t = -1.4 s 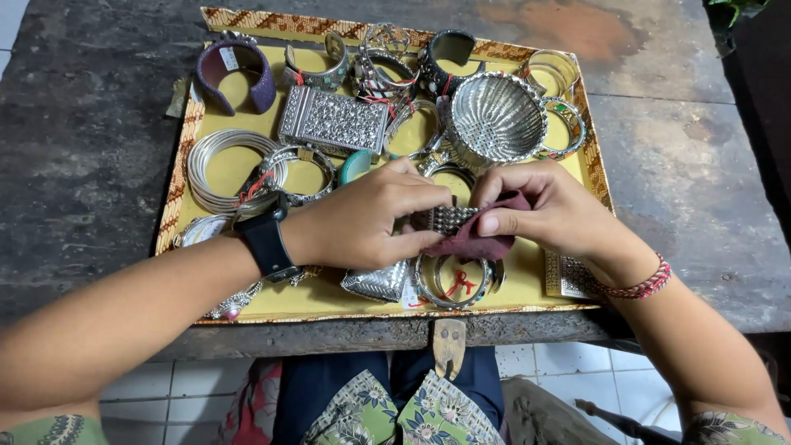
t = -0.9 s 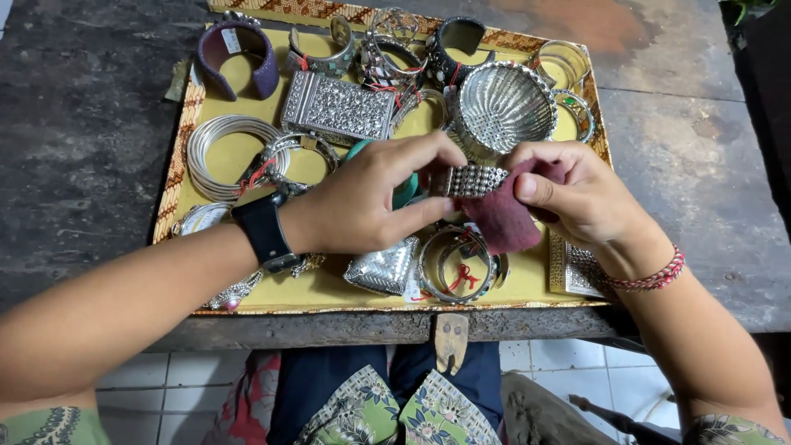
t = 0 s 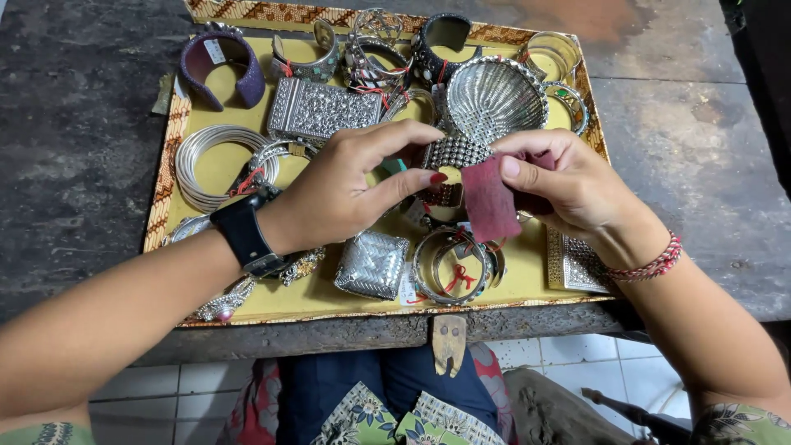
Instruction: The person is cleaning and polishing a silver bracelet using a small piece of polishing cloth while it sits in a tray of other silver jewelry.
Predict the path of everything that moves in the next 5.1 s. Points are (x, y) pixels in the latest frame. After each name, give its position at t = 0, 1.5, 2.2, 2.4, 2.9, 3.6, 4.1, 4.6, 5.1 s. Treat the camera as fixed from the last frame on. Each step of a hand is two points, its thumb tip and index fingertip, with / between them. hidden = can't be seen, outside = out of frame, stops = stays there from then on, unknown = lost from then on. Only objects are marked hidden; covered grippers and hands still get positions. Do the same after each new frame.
silver beaded bracelet watch: (457, 156) (474, 179) (475, 190) (475, 194) (479, 194) (481, 185) (467, 196) (474, 179) (473, 182)
maroon polishing cloth: (492, 198) (478, 226) (468, 211) (461, 225) (459, 229) (467, 232) (455, 229) (465, 213) (469, 216)
left hand: (431, 181)/(442, 139) (433, 226)/(431, 229) (433, 223)/(413, 235) (428, 217)/(419, 229) (426, 219)/(415, 227) (411, 198)/(440, 207) (428, 198)/(459, 175) (432, 193)/(455, 177) (425, 189)/(457, 177)
right hand: (502, 168)/(485, 162) (482, 205)/(453, 175) (475, 184)/(451, 180) (463, 226)/(443, 172) (463, 227)/(449, 174) (469, 215)/(449, 169) (448, 244)/(455, 162) (461, 218)/(454, 163) (472, 220)/(452, 171)

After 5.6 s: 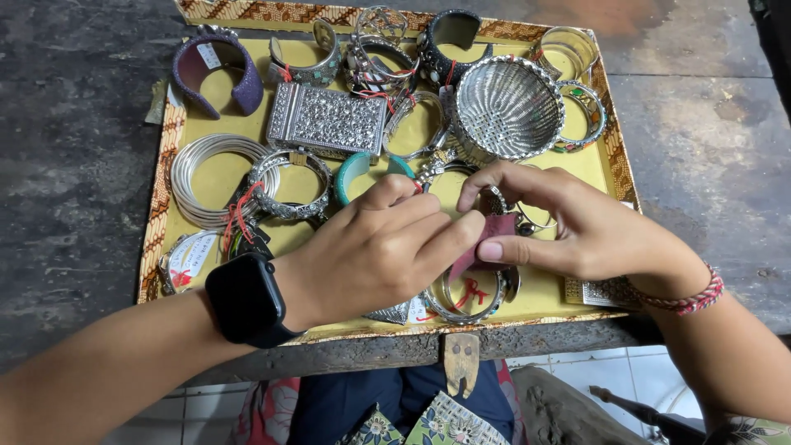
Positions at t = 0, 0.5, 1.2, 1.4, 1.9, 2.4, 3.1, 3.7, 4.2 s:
silver beaded bracelet watch: (487, 205) (484, 226) (480, 256) (480, 246) (480, 218) (450, 204) (441, 188) stops
maroon polishing cloth: (487, 244) (504, 236) (502, 230) (498, 242) (526, 157) (503, 234) (503, 220) (500, 224) (505, 215)
left hand: (466, 228)/(474, 216) (468, 243)/(502, 231) (448, 223)/(519, 208) (455, 224)/(518, 211) (445, 226)/(507, 200) (449, 236)/(453, 184) (440, 207)/(454, 174) (436, 203)/(448, 182) (432, 204)/(453, 178)
right hand: (483, 251)/(462, 211) (510, 223)/(464, 206) (513, 212)/(494, 233) (510, 239)/(479, 214) (554, 118)/(520, 158) (517, 220)/(479, 212) (501, 210)/(474, 165) (519, 209)/(465, 179) (498, 197)/(473, 170)

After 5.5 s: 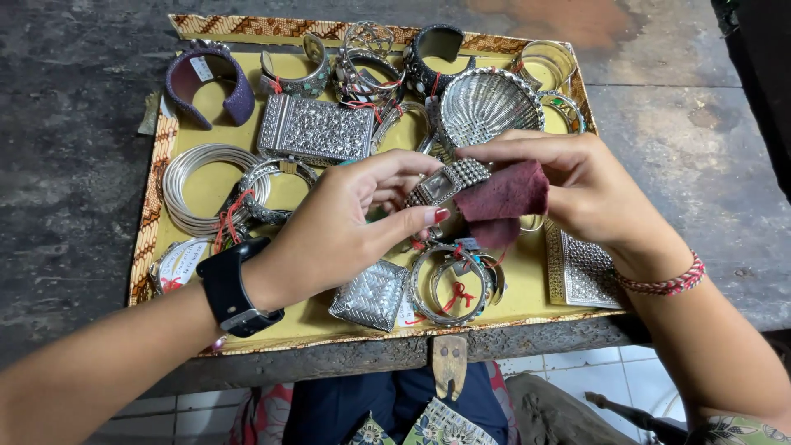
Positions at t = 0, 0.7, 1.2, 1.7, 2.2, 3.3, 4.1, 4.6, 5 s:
silver beaded bracelet watch: (445, 185) (454, 198) (455, 197) (459, 202) (467, 213) (442, 217) hidden hidden hidden
maroon polishing cloth: (502, 200) (501, 216) (507, 218) (504, 229) (498, 232) (490, 204) (463, 222) (467, 209) (492, 222)
left hand: (433, 215)/(446, 169) (441, 230)/(452, 179) (444, 232)/(450, 179) (439, 225)/(455, 183) (441, 235)/(464, 204) (446, 235)/(457, 196) (425, 231)/(446, 218) (435, 227)/(459, 195) (440, 237)/(459, 215)
right hand: (508, 193)/(466, 154) (474, 214)/(472, 185) (501, 198)/(477, 178) (510, 215)/(493, 184) (498, 225)/(487, 211) (498, 207)/(488, 214) (462, 250)/(498, 229) (476, 232)/(482, 196) (501, 238)/(492, 248)

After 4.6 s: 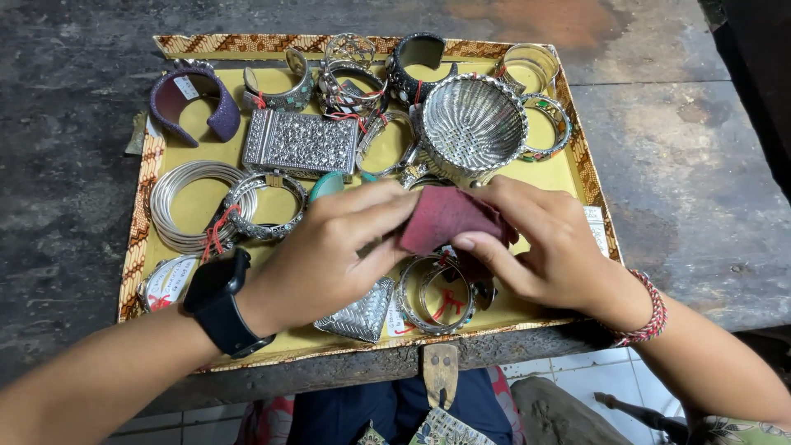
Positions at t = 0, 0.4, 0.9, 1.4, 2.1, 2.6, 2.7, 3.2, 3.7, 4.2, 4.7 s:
maroon polishing cloth: (450, 219) (474, 231) (456, 248) (465, 232) (454, 240) (458, 227) (457, 229) (459, 230) stops
left hand: (418, 238)/(439, 205) (421, 248)/(438, 226) (424, 262)/(389, 285) (437, 276)/(431, 275) (420, 263)/(428, 255) (426, 247)/(442, 212) (425, 249)/(441, 226) (433, 254)/(445, 228) (434, 260)/(444, 220) (434, 259)/(440, 220) (434, 257)/(436, 237)
right hand: (459, 241)/(464, 205) (482, 247)/(476, 256) (457, 274)/(528, 253) (467, 250)/(472, 257) (445, 263)/(510, 248) (450, 243)/(487, 240) (450, 245)/(496, 243) (451, 250)/(503, 242) (455, 251)/(507, 241) (456, 248)/(498, 241) (457, 245)/(495, 242)

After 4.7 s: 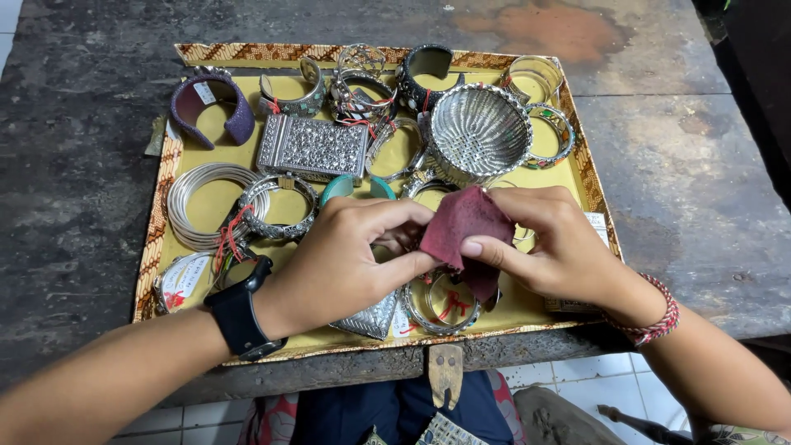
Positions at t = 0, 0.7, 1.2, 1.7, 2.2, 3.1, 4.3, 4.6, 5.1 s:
silver beaded bracelet watch: (424, 232) (434, 221) (436, 226) hidden hidden hidden hidden (452, 240) (447, 228)
maroon polishing cloth: (468, 234) (484, 225) (485, 230) (471, 239) (471, 241) (470, 237) (470, 223) (479, 266) (472, 252)
left hand: (440, 258)/(442, 238) (441, 240)/(442, 214) (446, 248)/(452, 213) (441, 271)/(449, 228) (444, 277)/(454, 236) (448, 267)/(450, 243) (449, 250)/(457, 228) (452, 272)/(444, 226) (448, 254)/(436, 203)
right hand: (462, 247)/(499, 245) (487, 226)/(494, 233) (484, 234)/(508, 239) (464, 250)/(502, 247) (461, 257)/(510, 249) (463, 249)/(518, 244) (465, 234)/(507, 240) (462, 236)/(474, 226) (464, 234)/(469, 212)

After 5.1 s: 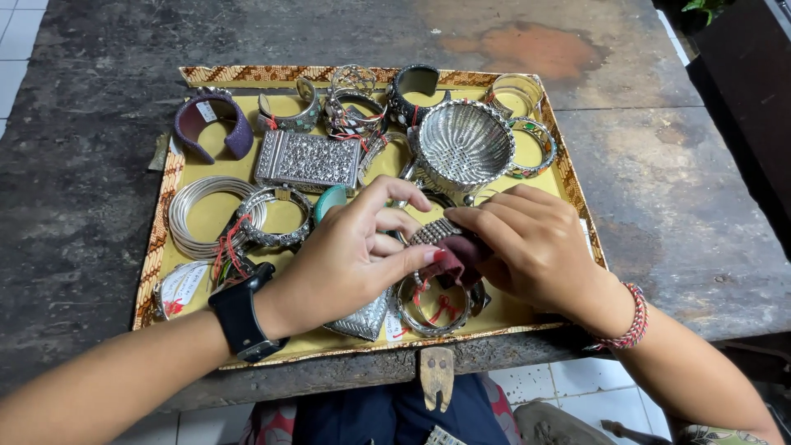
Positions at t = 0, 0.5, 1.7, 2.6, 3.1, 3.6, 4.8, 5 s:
silver beaded bracelet watch: (434, 235) (444, 239) (434, 251) (423, 247) (425, 243) (420, 237) (421, 241) (443, 272)
maroon polishing cloth: (457, 257) (479, 267) (472, 256) (464, 248) (469, 237) (468, 234) (470, 236) (464, 241)
left hand: (435, 259)/(423, 212) (437, 266)/(436, 218) (428, 276)/(439, 241) (427, 266)/(434, 237) (425, 259)/(436, 229) (424, 254)/(437, 225) (426, 260)/(437, 229) (435, 280)/(425, 270)
right hand: (450, 240)/(454, 219) (470, 247)/(453, 221) (463, 247)/(478, 251) (470, 263)/(477, 246) (478, 252)/(470, 240) (475, 251)/(472, 239) (477, 248)/(454, 234) (464, 246)/(438, 240)

